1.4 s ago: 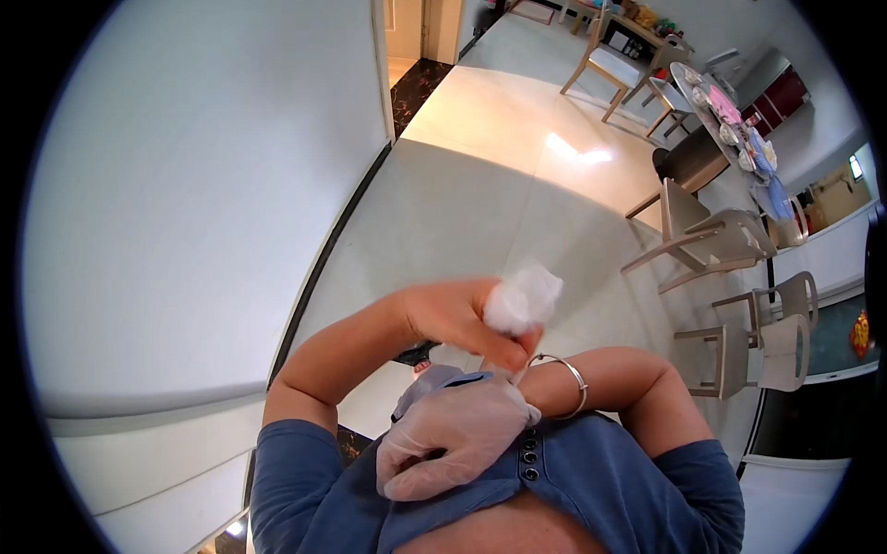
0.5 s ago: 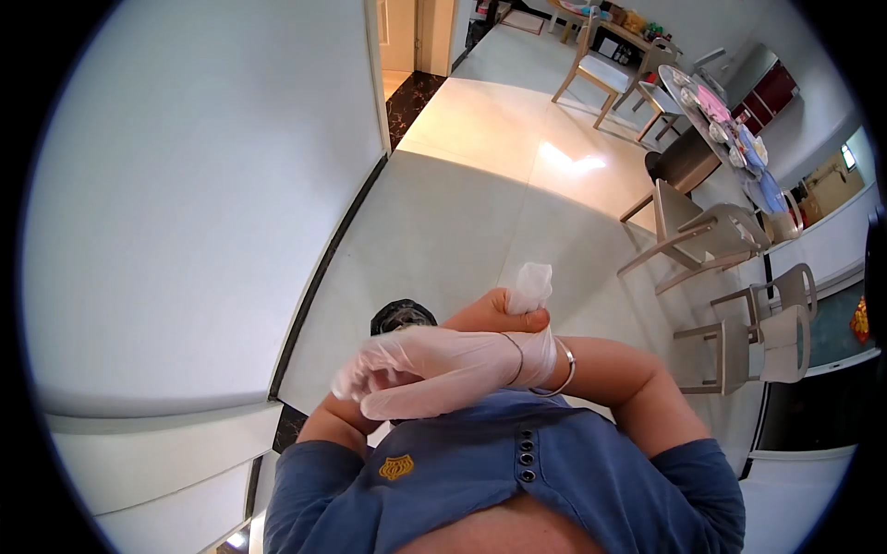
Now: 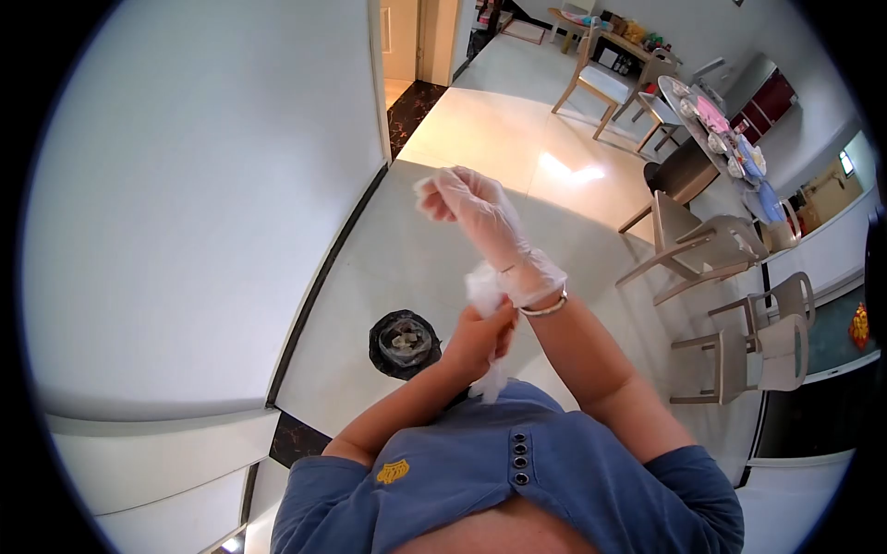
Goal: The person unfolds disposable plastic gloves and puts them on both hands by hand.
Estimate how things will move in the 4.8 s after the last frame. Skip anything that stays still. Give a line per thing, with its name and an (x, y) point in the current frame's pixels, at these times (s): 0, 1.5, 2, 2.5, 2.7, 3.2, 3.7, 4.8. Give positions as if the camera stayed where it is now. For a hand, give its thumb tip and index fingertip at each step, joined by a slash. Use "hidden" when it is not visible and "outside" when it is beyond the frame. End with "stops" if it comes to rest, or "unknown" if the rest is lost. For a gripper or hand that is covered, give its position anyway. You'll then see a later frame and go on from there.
translucent white disposable glove: (485, 294) (513, 292) (540, 308) (537, 308) (536, 307) (545, 317) (519, 355) (551, 319)
left hand: (514, 305)/(514, 313) (518, 312)/(514, 299) (537, 324)/(529, 308) (538, 321)/(530, 306) (534, 323)/(527, 305) (544, 330)/(543, 311) (518, 297)/(532, 304) (542, 323)/(543, 299)
right hand: (438, 176)/(429, 198) (499, 310)/(502, 308) (497, 259)/(494, 271) (515, 216)/(504, 224) (518, 216)/(508, 222) (524, 201)/(517, 204) (499, 184)/(476, 203) (534, 155)/(510, 180)

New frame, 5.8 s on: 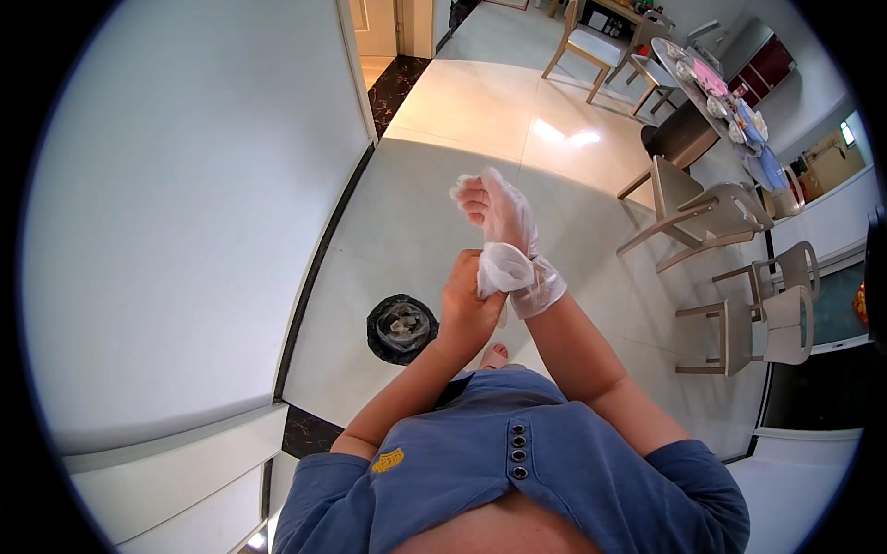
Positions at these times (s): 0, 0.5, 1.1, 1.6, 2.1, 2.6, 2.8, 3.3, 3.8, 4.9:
translucent white disposable glove: (502, 271) (501, 267) (549, 328) (525, 305) (506, 287) (510, 321) (504, 332) (442, 290) hidden (503, 317)
left hand: (510, 279)/(502, 266) (503, 280)/(503, 263) (529, 327)/(550, 304) (512, 311)/(511, 284) (500, 303)/(499, 284) (518, 319)/(520, 300) (514, 333)/(515, 310) (492, 366)/(521, 338) (482, 382)/(507, 352) (517, 305)/(513, 285)
right hand: (492, 170)/(462, 186) (483, 171)/(465, 181) (453, 185)/(447, 198) (455, 177)/(450, 195) (453, 178)/(450, 194) (450, 149)/(431, 168) (477, 136)/(444, 155) (353, 463)/(377, 459) (332, 452)/(360, 452) (473, 129)/(455, 149)

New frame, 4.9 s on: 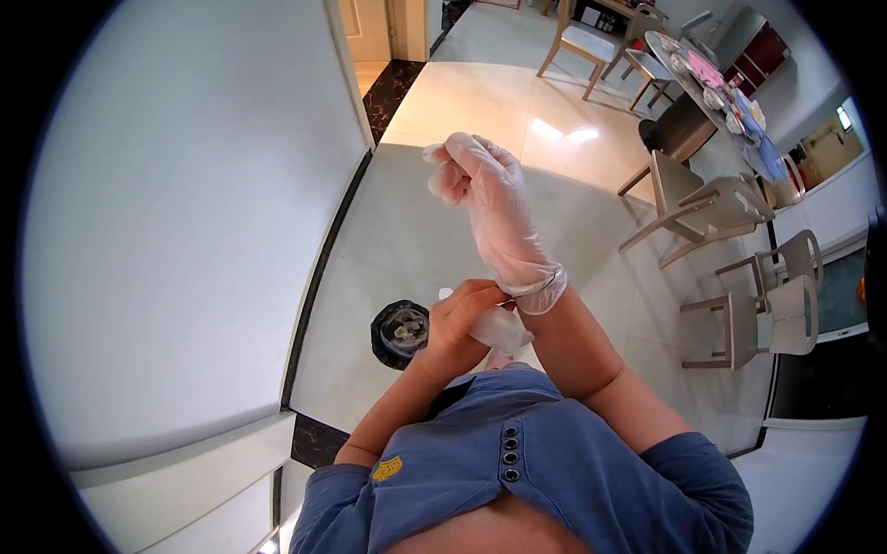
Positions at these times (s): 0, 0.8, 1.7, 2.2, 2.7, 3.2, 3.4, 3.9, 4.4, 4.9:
translucent white disposable glove: (499, 328) (524, 334) (516, 319) (503, 285) (503, 292) (510, 279) (516, 286) (506, 285) (551, 320) (524, 277)
left hand: (513, 315)/(508, 296) (538, 325)/(526, 294) (516, 310)/(512, 292) (494, 291)/(499, 276) (496, 299)/(504, 279) (506, 285)/(515, 275) (512, 295)/(520, 284) (505, 302)/(512, 284) (543, 315)/(552, 299) (532, 287)/(535, 282)
right hand: (459, 142)/(442, 162) (483, 148)/(468, 173) (476, 189)/(488, 207) (472, 239)/(473, 239) (477, 251)/(477, 251) (483, 259)/(484, 260) (489, 263)/(491, 264) (495, 234)/(500, 246) (504, 220)/(510, 233) (507, 236)/(509, 245)

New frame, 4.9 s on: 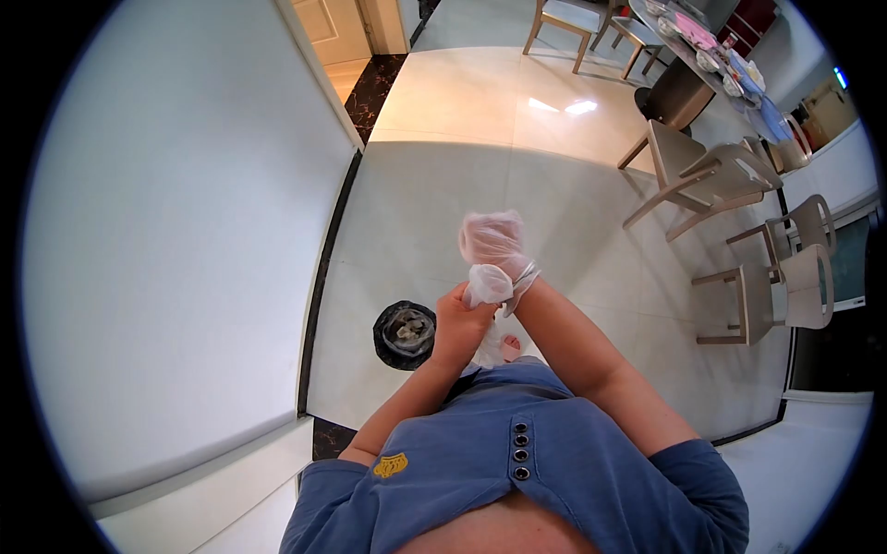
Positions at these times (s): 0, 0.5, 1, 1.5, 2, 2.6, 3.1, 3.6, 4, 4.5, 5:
translucent white disposable glove: (486, 289) (494, 296) (459, 298) (507, 293) (588, 248) (665, 206) (720, 251) (776, 309) (793, 350) (810, 365) (825, 359)
left hand: (496, 300)/(499, 294) (498, 309)/(502, 295) (468, 287)/(478, 285) (507, 270)/(535, 283) (580, 261)/(577, 280) (608, 195)/(615, 208) (717, 239)/(714, 247) (777, 313)/(772, 317) (792, 344)/(791, 342) (808, 358)/(805, 360) (827, 364)/(825, 367)
right hand: (478, 239)/(480, 250) (485, 248)/(485, 255) (468, 258)/(471, 273) (517, 272)/(513, 277) (627, 263)/(637, 220) (683, 233)/(676, 230) (729, 261)/(724, 261) (779, 321)/(777, 319) (798, 355)/(795, 353) (816, 371)/(814, 370) (825, 366)/(823, 366)

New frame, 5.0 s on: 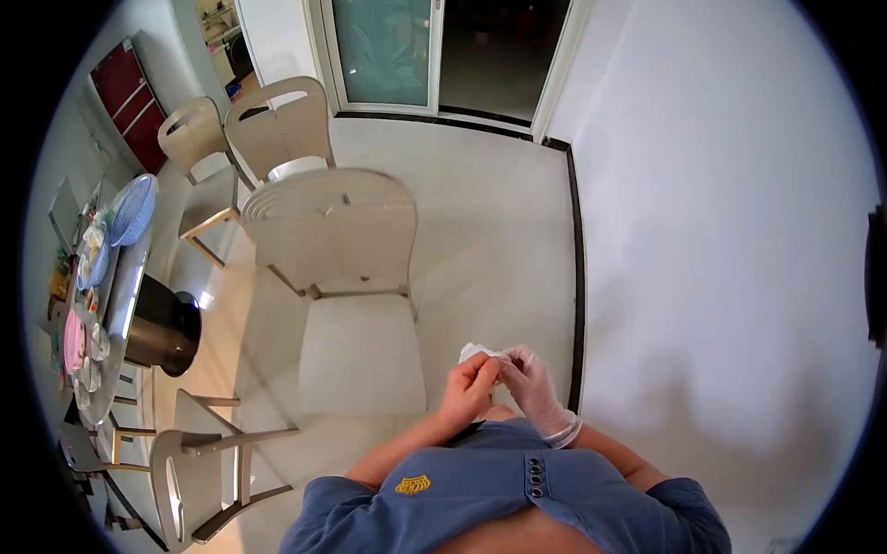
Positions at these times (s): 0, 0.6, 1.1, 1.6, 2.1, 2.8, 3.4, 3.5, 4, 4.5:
translucent white disposable glove: (480, 355) (487, 167) (416, 87) (386, 42) (335, 35) (281, 40) (229, 58) (223, 60) (191, 74) (158, 103)
left hand: (495, 363)/(502, 372) (493, 181)/(496, 171) (415, 96)/(417, 96) (385, 39)/(380, 43) (340, 38)/(335, 35) (278, 42)/(278, 52) (227, 58)/(230, 61) (223, 57)/(226, 61) (187, 76)/(190, 73) (154, 108)/(155, 104)
right hand: (501, 359)/(498, 364) (482, 177)/(483, 175) (432, 98)/(433, 94) (407, 53)/(407, 51) (351, 36)/(351, 34) (288, 33)/(292, 34) (236, 54)/(238, 54) (230, 58)/(232, 58) (196, 72)/(198, 73) (164, 98)/(164, 97)

